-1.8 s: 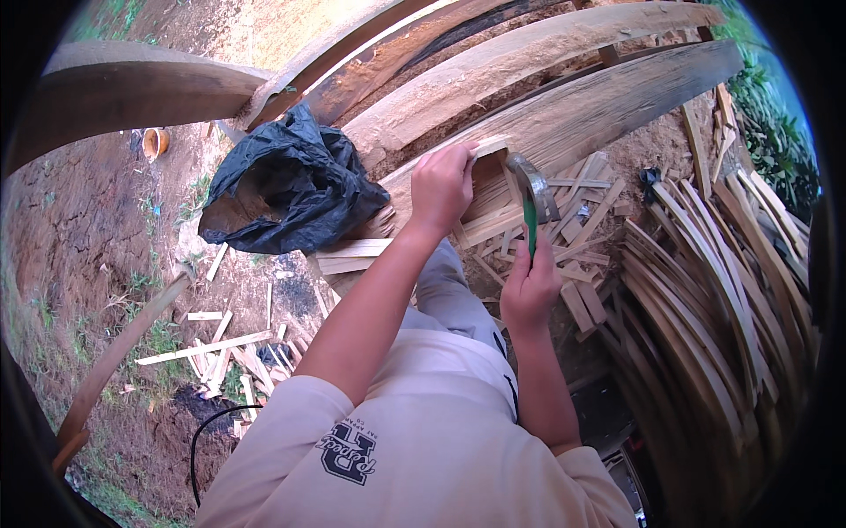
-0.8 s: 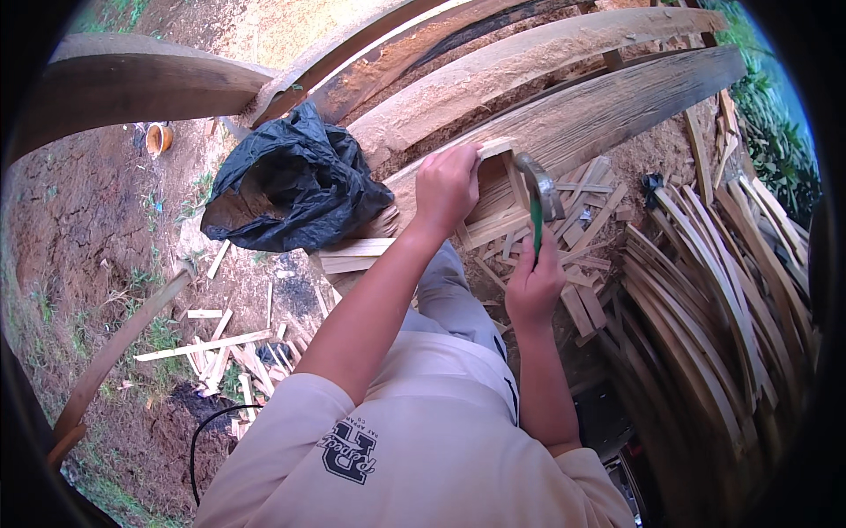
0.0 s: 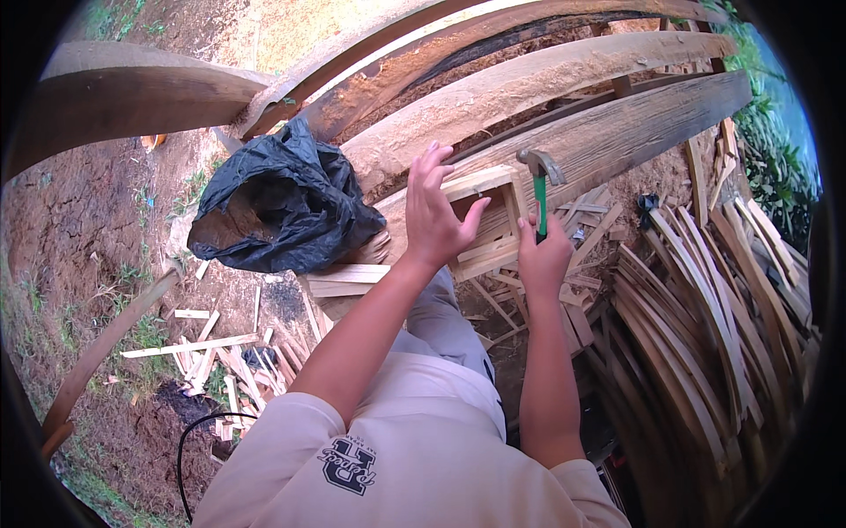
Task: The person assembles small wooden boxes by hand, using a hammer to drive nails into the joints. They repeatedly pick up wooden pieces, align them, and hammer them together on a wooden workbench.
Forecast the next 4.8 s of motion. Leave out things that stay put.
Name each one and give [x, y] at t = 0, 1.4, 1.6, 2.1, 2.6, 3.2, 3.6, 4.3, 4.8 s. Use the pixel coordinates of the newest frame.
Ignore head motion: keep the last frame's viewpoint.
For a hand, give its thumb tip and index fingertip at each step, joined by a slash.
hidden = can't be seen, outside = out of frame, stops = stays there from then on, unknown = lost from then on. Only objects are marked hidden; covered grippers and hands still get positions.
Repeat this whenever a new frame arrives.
claw hammer with green and black handle: [541, 197] [499, 257] [495, 249] [518, 267] [572, 267] [508, 241] [508, 244] [523, 251] [521, 255]
left hand: [485, 200]/[455, 168] [471, 196]/[478, 186] [471, 194]/[474, 188] [472, 191]/[472, 188] [467, 188]/[466, 183] [480, 180]/[475, 178] stops
right hand: [525, 221]/[531, 221] [499, 284]/[511, 260] [495, 275]/[505, 254] [509, 287]/[517, 275] [543, 307]/[543, 295] [483, 312]/[500, 291] [480, 310]/[503, 290] [487, 316]/[515, 297] [483, 306]/[506, 289]

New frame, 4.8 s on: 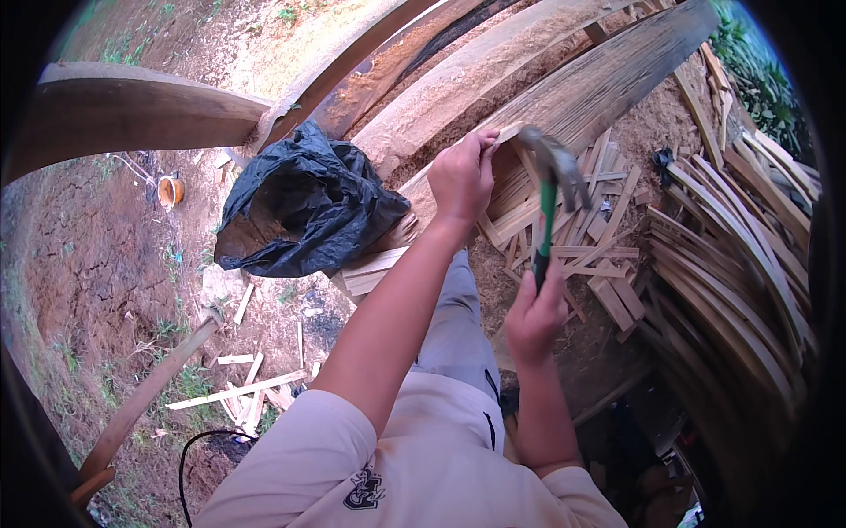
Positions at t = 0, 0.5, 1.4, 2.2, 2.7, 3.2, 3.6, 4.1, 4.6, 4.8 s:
claw hammer with green and black handle: [549, 206] [518, 194] [574, 209] [557, 149] [555, 145] [558, 146] [553, 150] [514, 196] [538, 197] [537, 196]
right hand: [524, 269]/[543, 244] [517, 264]/[535, 239] [537, 274]/[561, 252] [541, 194]/[562, 189] [532, 195]/[548, 193] [534, 195]/[549, 193] [537, 194]/[553, 184] [519, 258]/[531, 230] [521, 261]/[537, 235] [525, 262]/[543, 235]

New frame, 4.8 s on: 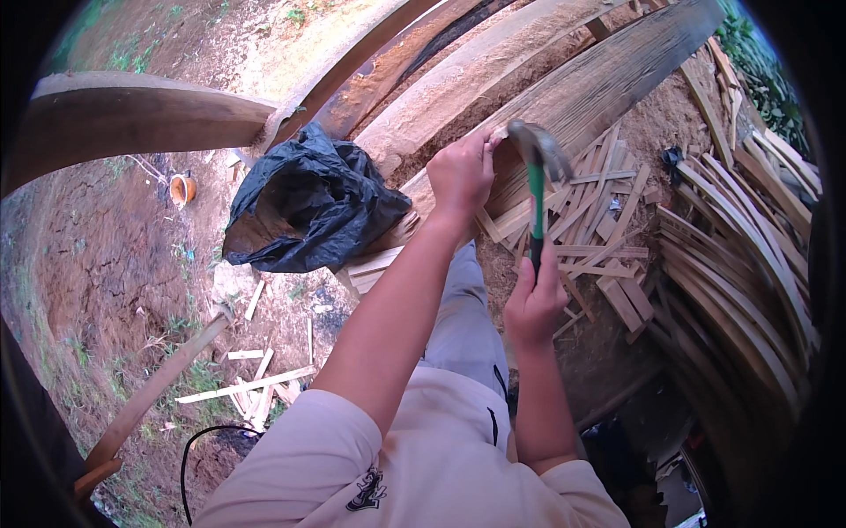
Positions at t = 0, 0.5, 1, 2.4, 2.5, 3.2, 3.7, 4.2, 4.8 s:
claw hammer with green and black handle: [537, 191] [513, 186] [559, 196] [523, 183] [559, 193] [624, 201] [558, 135] [667, 166] [603, 133]
open rectangular wooden frame: [504, 181] [504, 179] [506, 177] [501, 179] [501, 180] [505, 178] [495, 178] [573, 109] [579, 112]
left hand: [490, 138]/[488, 135] [493, 137]/[489, 134] [494, 136]/[491, 134] [489, 139]/[487, 134] [489, 140]/[488, 134] [488, 159]/[454, 121] [472, 188]/[452, 211] [547, 113]/[530, 129] [563, 98]/[554, 62]
right hand: [525, 258]/[543, 230] [515, 249]/[530, 224] [529, 259]/[551, 232] [522, 250]/[538, 225] [531, 257]/[551, 232] [583, 242]/[593, 234] [542, 179]/[550, 176] [643, 196]/[632, 197] [603, 182]/[607, 172]

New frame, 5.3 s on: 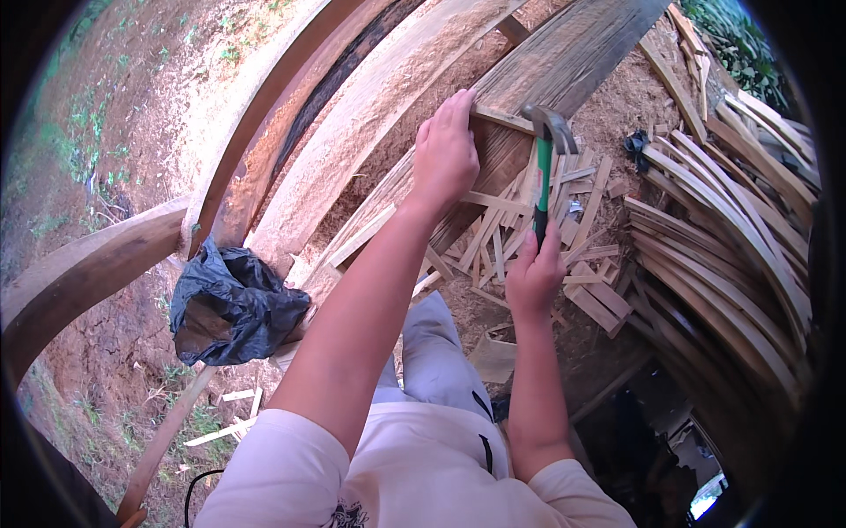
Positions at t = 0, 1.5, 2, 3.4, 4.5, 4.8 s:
claw hammer with green and black handle: [545, 169] [553, 167] [566, 196] [530, 156] [610, 252] [590, 207]
open rectangular wooden frame: [500, 158] [498, 158] [502, 158] [501, 156] [500, 201] [465, 283]
left hand: [463, 134]/[471, 95] [463, 138]/[482, 93] [465, 137]/[484, 91] [465, 137]/[482, 92] [453, 214]/[492, 181] [425, 318]/[450, 350]
right hand: [529, 231]/[541, 214] [527, 232]/[541, 221] [523, 230]/[534, 223] [519, 225]/[531, 218] [558, 293]/[563, 280] [520, 294]/[534, 248]

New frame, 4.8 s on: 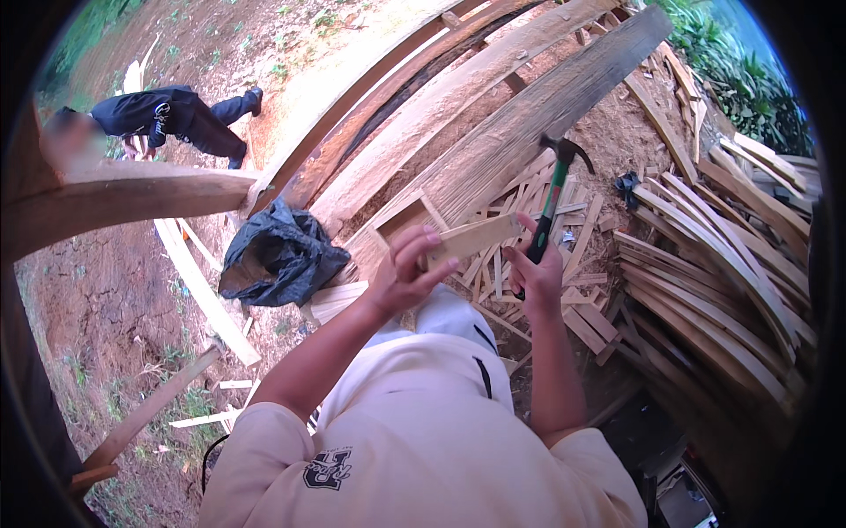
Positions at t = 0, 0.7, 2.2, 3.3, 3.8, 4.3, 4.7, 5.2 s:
claw hammer with green and black handle: [554, 193] [487, 204] [428, 167] [419, 171] [419, 171] [417, 172] [439, 148] [446, 156]
open rectangular wooden frame: [469, 240] [427, 298] [425, 236] [425, 240] [424, 239] [423, 240] [424, 240] [415, 243]
left hand: [441, 259]/[459, 265] [432, 334]/[452, 348] [408, 243]/[396, 249] [407, 257]/[399, 264] [406, 256]/[398, 265] [404, 254]/[396, 264] [403, 255]/[395, 265] [396, 257]/[391, 271]
right hand: [507, 248]/[518, 223] [467, 271]/[464, 249] [444, 207]/[461, 199] [441, 213]/[455, 206] [438, 211]/[456, 207] [438, 214]/[454, 205] [463, 183]/[467, 166] [445, 241]/[452, 222]

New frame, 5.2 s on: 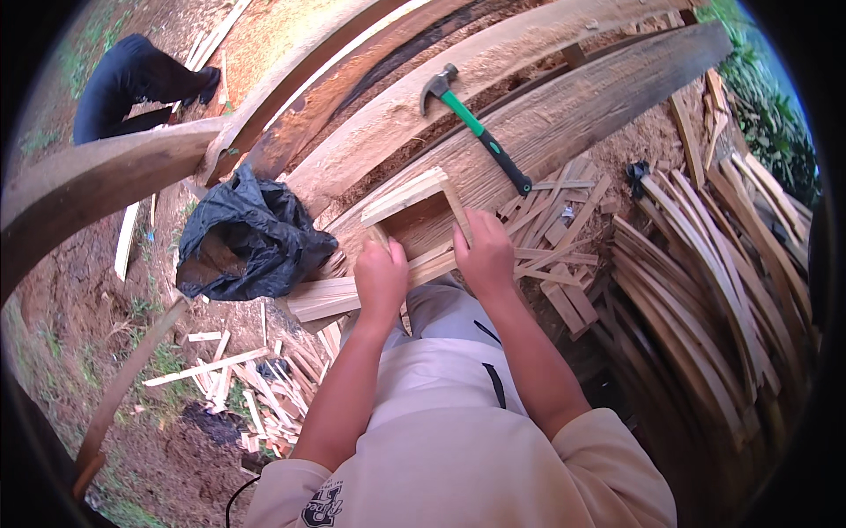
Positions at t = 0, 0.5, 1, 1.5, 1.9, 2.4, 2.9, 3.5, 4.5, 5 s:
open rectangular wooden frame: [418, 226] [410, 226] [412, 224] [426, 224] [442, 216] [454, 200] [457, 182] [445, 180] [398, 207] [380, 211]
shallow wooden box with brown base: [422, 232] [415, 231] [416, 230] [426, 230] [439, 222] [447, 208] [450, 194] [442, 192] [402, 222] [381, 225]
left hand: [392, 240]/[383, 253] [385, 240]/[377, 262] [389, 241]/[381, 256] [399, 237]/[388, 250] [411, 233]/[400, 241] [395, 251]/[391, 249] [351, 286]/[357, 270] [404, 288]/[386, 267] [395, 208]/[385, 160] [368, 184]/[370, 170]
right hand: [455, 230]/[467, 209] [447, 230]/[459, 208] [454, 228]/[462, 211] [464, 220]/[472, 214] [473, 208]/[486, 211] [475, 199]/[492, 203] [476, 183]/[497, 188] [470, 180]/[486, 179] [424, 202]/[433, 196] [433, 209]/[449, 207]

